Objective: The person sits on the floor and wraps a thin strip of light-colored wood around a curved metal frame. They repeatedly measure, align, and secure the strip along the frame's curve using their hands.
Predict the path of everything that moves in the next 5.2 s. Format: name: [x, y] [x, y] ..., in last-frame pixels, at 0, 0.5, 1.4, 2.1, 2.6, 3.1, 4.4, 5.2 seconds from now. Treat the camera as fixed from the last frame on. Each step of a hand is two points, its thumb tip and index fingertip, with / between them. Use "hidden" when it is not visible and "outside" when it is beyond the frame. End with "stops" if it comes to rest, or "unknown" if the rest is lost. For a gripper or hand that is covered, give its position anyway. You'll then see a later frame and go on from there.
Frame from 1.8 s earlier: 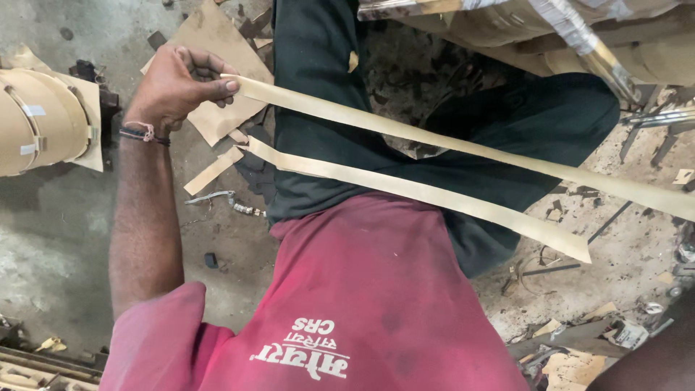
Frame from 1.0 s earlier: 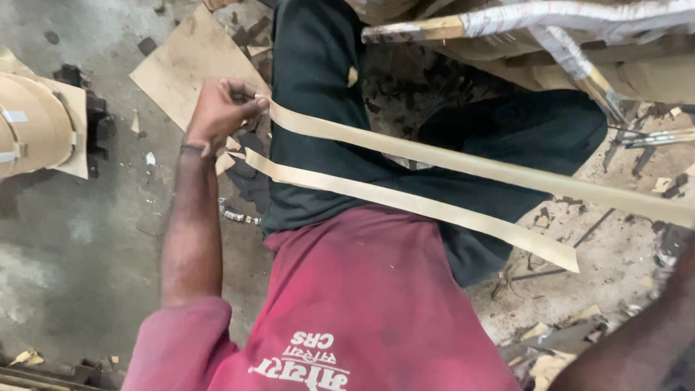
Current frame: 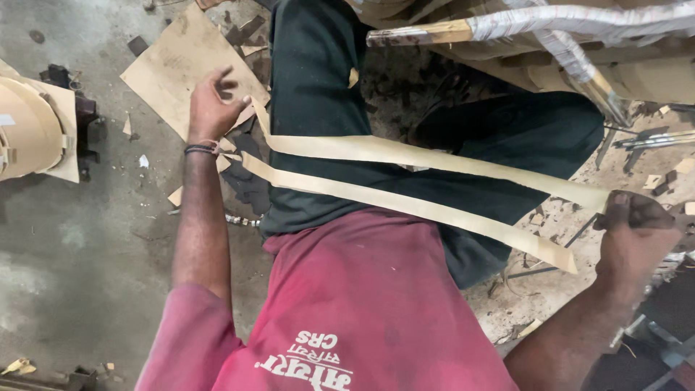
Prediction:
long tan paper-like strip: [418, 157] [429, 154] [419, 164] [411, 159] [417, 165] [421, 166] [394, 157] [376, 146]
left hand: [253, 88]/[241, 67] [281, 143]/[273, 137] [267, 119]/[256, 127] [265, 117]/[253, 131] [255, 114]/[247, 129] [269, 120]/[260, 119] [283, 97]/[278, 107] [294, 96]/[299, 99]
right hand: [615, 200]/[612, 203] [641, 202]/[640, 207] [604, 194]/[604, 201] [591, 190]/[585, 193] [605, 202]/[601, 201] [622, 207]/[617, 216] [551, 185]/[552, 191] [519, 173]/[529, 173]

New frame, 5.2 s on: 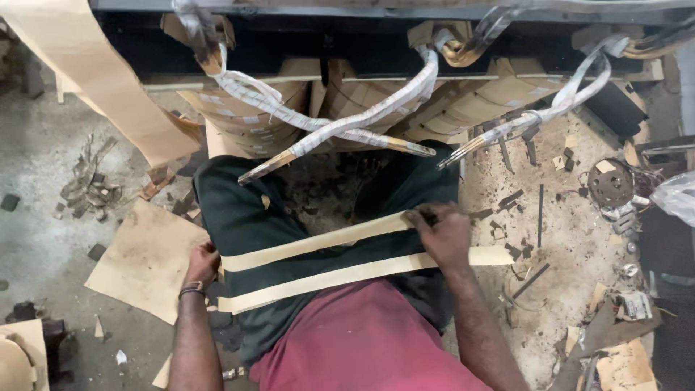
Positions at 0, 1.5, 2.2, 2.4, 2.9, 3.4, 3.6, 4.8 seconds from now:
long tan paper-like strip: [309, 243] [334, 239] [334, 232] [331, 236] [338, 240] [337, 239] [336, 240] [321, 247]
left hand: [233, 235]/[238, 236] [221, 240]/[220, 246] [227, 260]/[214, 250] [235, 263]/[218, 254] [236, 268]/[219, 263] [237, 267]/[223, 266] [236, 268]/[219, 265] [217, 258]/[210, 261]
right hand: [421, 212]/[429, 209] [450, 208]/[459, 206] [440, 213]/[449, 211] [445, 210]/[452, 209] [446, 213]/[449, 207] [448, 208]/[448, 202] [450, 206]/[449, 203] [445, 223]/[447, 220]

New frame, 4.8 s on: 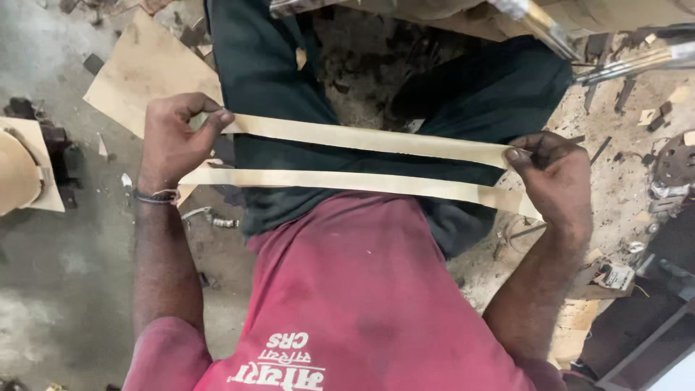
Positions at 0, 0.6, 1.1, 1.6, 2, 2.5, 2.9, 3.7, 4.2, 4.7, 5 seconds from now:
long tan paper-like strip: [353, 137] [356, 133] [320, 126] [277, 125] [277, 136] [276, 134] [280, 142] [296, 134] [258, 135] [237, 126] [226, 128]
left hand: [227, 114]/[219, 115] [229, 110]/[224, 118] [230, 102]/[229, 110] [244, 107]/[243, 109] [217, 95]/[224, 90] [244, 131]/[226, 116] [250, 144]/[234, 142] [242, 135]/[232, 139] [225, 122]/[220, 125] [220, 108]/[211, 109] [210, 112]/[206, 113]
right hand: [509, 152]/[512, 148] [511, 128]/[512, 125] [459, 118]/[463, 111] [394, 110]/[400, 102] [399, 114]/[405, 108] [395, 105]/[400, 99] [405, 108]/[409, 104] [423, 106]/[424, 115] [371, 108]/[376, 111] [307, 118]/[318, 114] [286, 121]/[301, 118]

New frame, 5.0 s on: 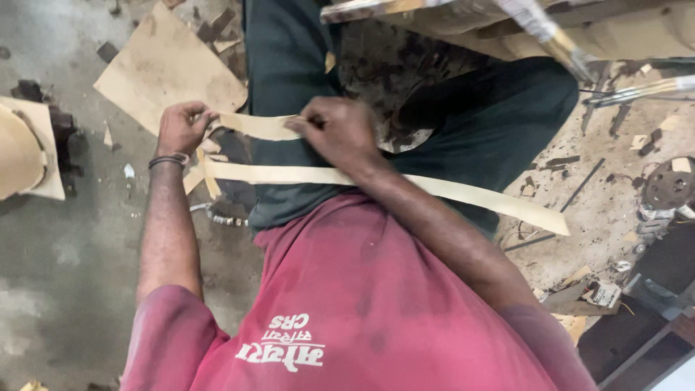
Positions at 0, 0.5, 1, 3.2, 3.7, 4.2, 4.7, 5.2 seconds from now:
long tan paper-like strip: [239, 123] [373, 132] [437, 151] [359, 152] [356, 150] stops
left hand: [223, 107]/[219, 108] [245, 121]/[240, 113] [250, 115]/[248, 109] [247, 140]/[244, 135] stops
right hand: [299, 120]/[313, 118] [559, 155]/[567, 154] [663, 190]/[675, 193] unknown

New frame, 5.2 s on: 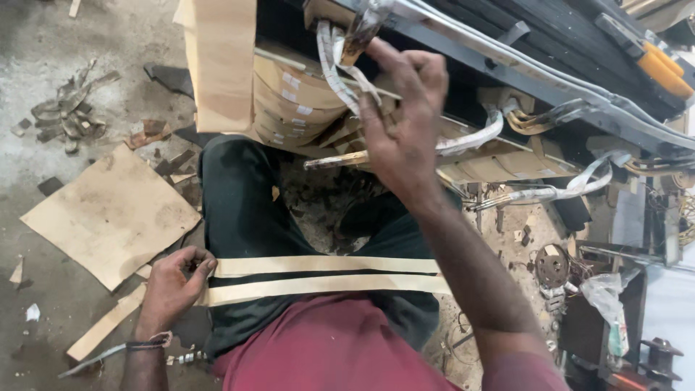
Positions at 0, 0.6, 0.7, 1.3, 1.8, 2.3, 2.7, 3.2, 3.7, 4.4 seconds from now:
right hand: [368, 96]/[374, 50] [337, 129]/[360, 59] [351, 114]/[363, 40] [371, 105]/[338, 39] [292, 131]/[371, 56] [382, 104]/[364, 56] [393, 88]/[393, 66] [375, 108]/[403, 25] [385, 92]/[362, 65] [300, 126]/[331, 78]

